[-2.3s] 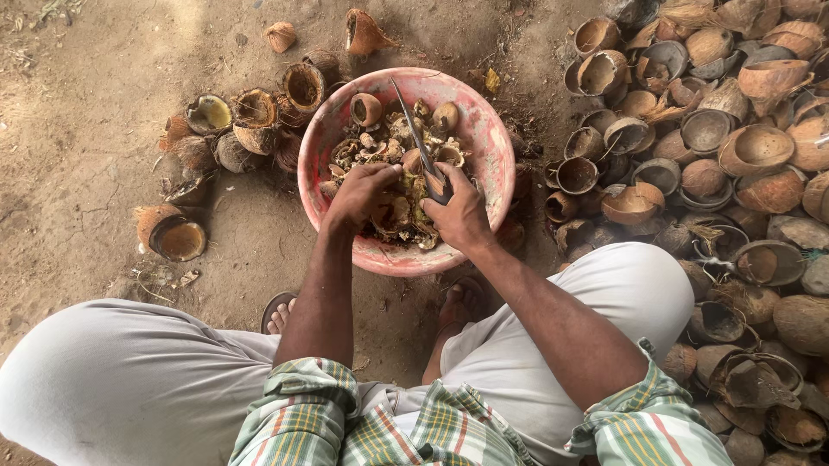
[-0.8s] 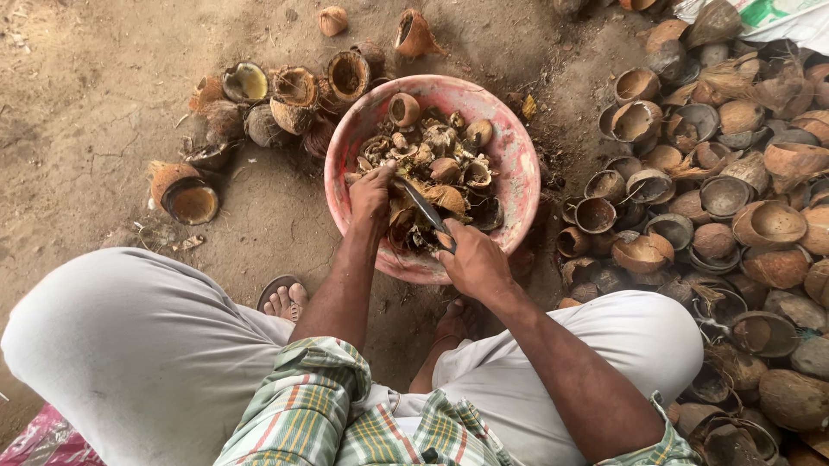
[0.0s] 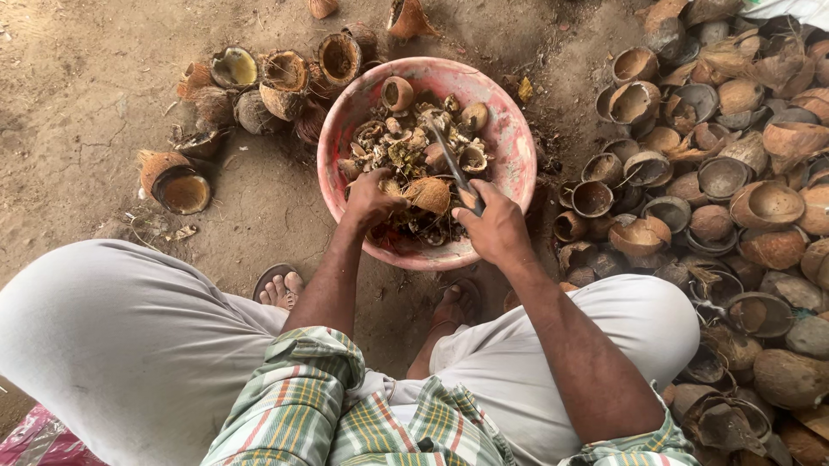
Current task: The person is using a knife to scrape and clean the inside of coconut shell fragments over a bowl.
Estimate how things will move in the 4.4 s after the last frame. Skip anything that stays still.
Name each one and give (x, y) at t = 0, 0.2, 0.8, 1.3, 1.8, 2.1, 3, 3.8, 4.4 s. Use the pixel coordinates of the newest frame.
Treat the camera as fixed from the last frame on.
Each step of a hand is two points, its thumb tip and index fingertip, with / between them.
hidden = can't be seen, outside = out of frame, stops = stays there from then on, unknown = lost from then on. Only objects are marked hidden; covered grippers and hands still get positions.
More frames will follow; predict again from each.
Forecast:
knife with dark blade: (455, 166) (451, 170) (448, 168) (454, 188) (440, 205) (439, 206) (435, 192) (420, 220) (417, 226)
split coconut shell with fibrous husk: (420, 194) (421, 189) (418, 192) (380, 160) (379, 151) (382, 152) (382, 159) (372, 150) (366, 148)
left hand: (407, 204)/(391, 173) (405, 201)/(391, 175) (411, 195)/(388, 203) (360, 136)/(374, 134) (363, 133)/(368, 132) (367, 134)/(374, 132) (360, 141)/(367, 140) (371, 181)/(359, 170) (360, 157)/(357, 157)
right hand: (456, 212)/(473, 186) (457, 215)/(469, 189) (451, 212)/(468, 182) (480, 232)/(484, 196) (462, 249)/(468, 210) (459, 249)/(465, 209) (457, 239)/(464, 207) (436, 255)/(439, 225) (442, 265)/(446, 249)

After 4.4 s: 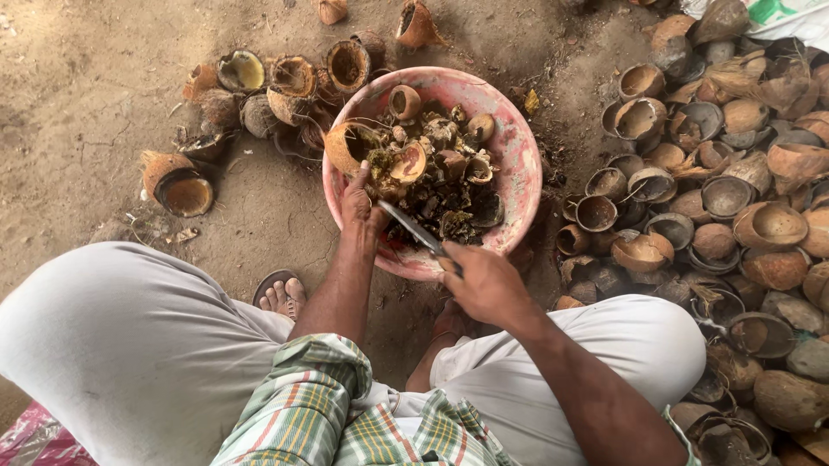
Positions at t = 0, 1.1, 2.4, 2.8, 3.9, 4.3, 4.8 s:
knife with dark blade: (422, 236) (426, 225) (421, 217) (414, 220) stops
split coconut shell with fibrous husk: (370, 154) (378, 144) (370, 145) (370, 143) (370, 150) (364, 149) (362, 139)
left hand: (365, 163)/(361, 162) (381, 164)/(368, 142) (364, 157)/(355, 156) (366, 154)/(360, 140) (375, 160)/(355, 157) (368, 160)/(346, 160) (363, 154)/(351, 149)
right hand: (447, 276)/(451, 260) (444, 260)/(450, 231) (428, 252)/(442, 224) (429, 261)/(439, 229) (411, 251)/(402, 246) (419, 244)/(409, 236) (420, 258)/(431, 233)

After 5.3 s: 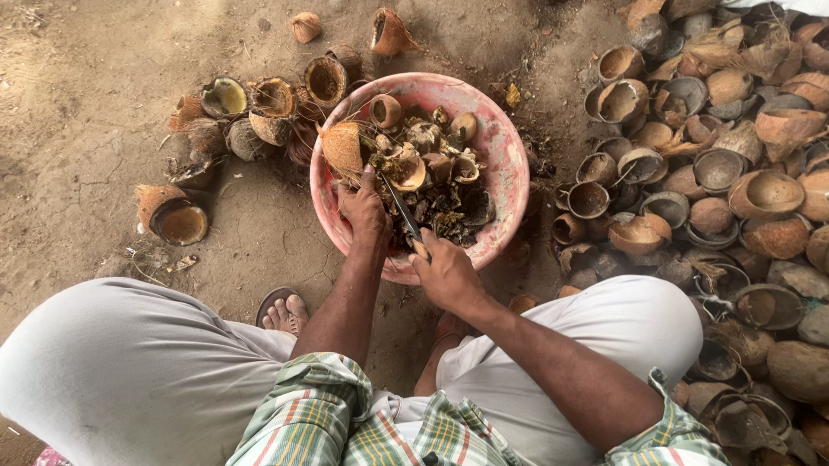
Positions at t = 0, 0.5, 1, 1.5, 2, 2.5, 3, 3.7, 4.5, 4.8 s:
split coconut shell with fibrous husk: (363, 154) (360, 155) (355, 160) (351, 159) (359, 156) (357, 160) (346, 159) (359, 164) (355, 159) (359, 166)
left hand: (368, 167)/(355, 164) (363, 167)/(350, 164) (359, 173)/(342, 181) (354, 170)/(335, 169) (362, 169)/(343, 171) (362, 170)/(349, 174) (350, 171)/(336, 175) (366, 174)/(353, 176) (358, 168)/(342, 168) (367, 178)/(352, 182)
right hand: (415, 259)/(429, 234) (415, 256)/(428, 225) (413, 255)/(427, 229) (417, 260)/(424, 237) (417, 257)/(427, 234) (404, 245)/(419, 221) (419, 242)/(413, 242) (403, 252)/(419, 230) (414, 255)/(423, 231) (404, 251)/(400, 247)

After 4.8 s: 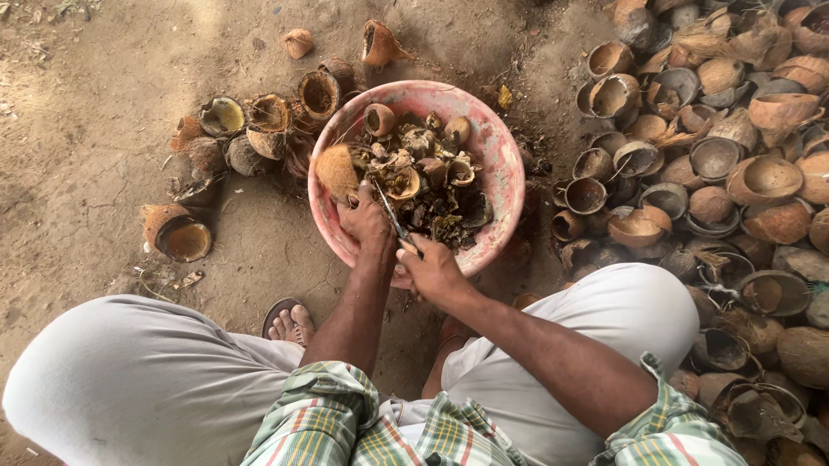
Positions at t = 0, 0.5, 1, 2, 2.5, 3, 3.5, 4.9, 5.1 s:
knife with dark blade: (394, 220) (396, 212) (403, 212) (419, 213) (398, 223) (419, 217) (394, 230) (416, 211) (399, 229)
left hand: (363, 185)/(349, 191) (359, 181)/(340, 185) (348, 169)/(334, 173) (359, 186)/(348, 189) (353, 187)/(340, 188) (339, 176)/(326, 176) (349, 177)/(338, 181) (349, 181)/(343, 187) (348, 174)/(343, 179)
right hand: (401, 253)/(398, 251) (405, 245)/(407, 232) (424, 258)/(429, 222) (430, 241)/(432, 240) (411, 253)/(420, 227) (432, 239)/(438, 238) (410, 256)/(414, 232) (416, 233)/(431, 209) (409, 252)/(415, 228)

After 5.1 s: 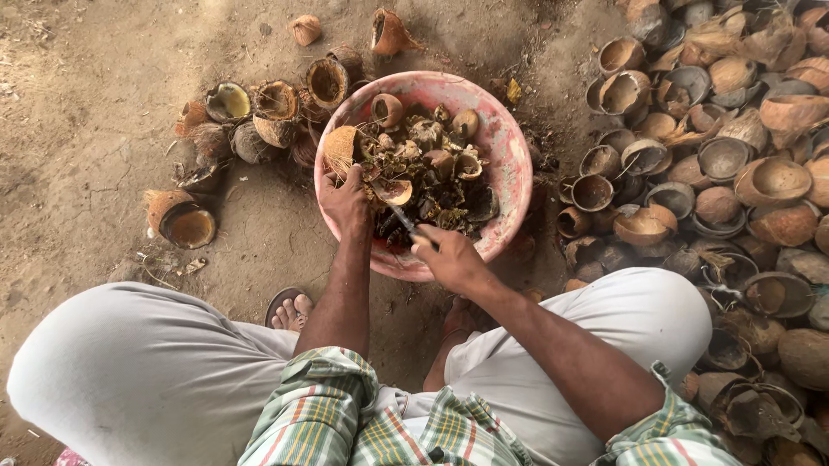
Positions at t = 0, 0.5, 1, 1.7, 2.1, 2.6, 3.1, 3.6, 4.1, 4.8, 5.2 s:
knife with dark blade: (407, 223) (427, 195) (454, 163) (491, 170) (437, 185) (443, 167) (429, 152) (424, 179) (393, 227) (398, 232) (402, 233)
split coconut shell with fibrous husk: (359, 160) (355, 156) (402, 202) (426, 166) (397, 175) (396, 172) (430, 174) (385, 174) (353, 174) (363, 183) (378, 185)
left hand: (356, 166)/(351, 171) (351, 162)/(343, 159) (387, 185)/(390, 185) (367, 170)/(399, 176) (368, 152)/(400, 155) (372, 161)/(390, 157) (383, 169)/(412, 167) (341, 167)/(360, 150) (309, 159)/(327, 148) (330, 158)/(338, 140) (352, 161)/(358, 151)
right hand: (417, 246)/(423, 222) (432, 226)/(443, 201) (443, 200)/(453, 184) (465, 189)/(491, 177) (423, 225)/(446, 198) (429, 213)/(452, 185) (429, 202)/(447, 175) (432, 225)/(440, 191) (428, 270)/(423, 228) (427, 266)/(423, 229) (420, 265)/(421, 230)

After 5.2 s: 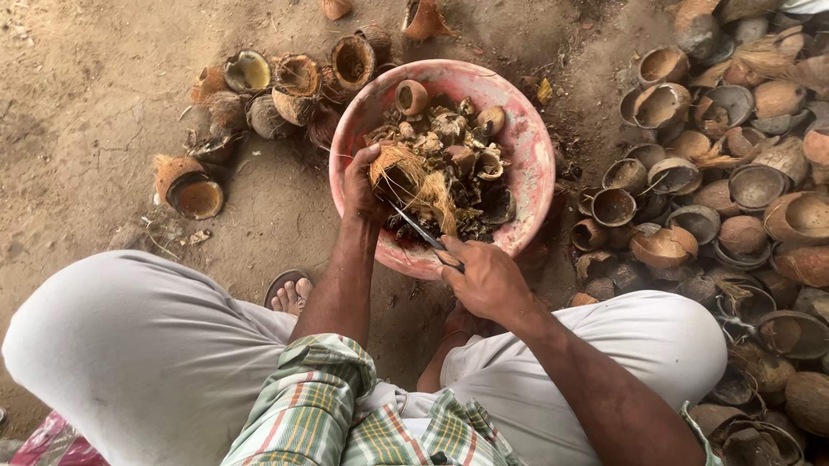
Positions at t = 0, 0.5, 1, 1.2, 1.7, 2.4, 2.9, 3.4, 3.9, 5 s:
knife with dark blade: (425, 233) (419, 209) (421, 222) (425, 224) (431, 232) (415, 216) (423, 226) (419, 235) (429, 253) (435, 244)
split coconut shell with fibrous husk: (403, 177) (392, 163) (381, 160) (386, 165) (401, 173) (400, 169) (379, 161) (386, 173) (400, 187) (390, 174)
left hand: (380, 151)/(386, 139) (350, 151)/(363, 136) (333, 142)/(353, 128) (343, 141)/(362, 130) (371, 153)/(373, 135) (351, 153)/(370, 137) (331, 151)/(354, 132) (342, 148)/(362, 136) (369, 153)/(385, 144) (359, 142)/(354, 122)
right hand: (440, 269)/(445, 232) (425, 250)/(440, 226) (445, 271)/(448, 229) (450, 271)/(451, 232) (447, 274)/(453, 236) (420, 257)/(434, 224) (441, 275)/(450, 238) (444, 276)/(443, 237) (437, 280)/(442, 253) (446, 273)/(449, 234)

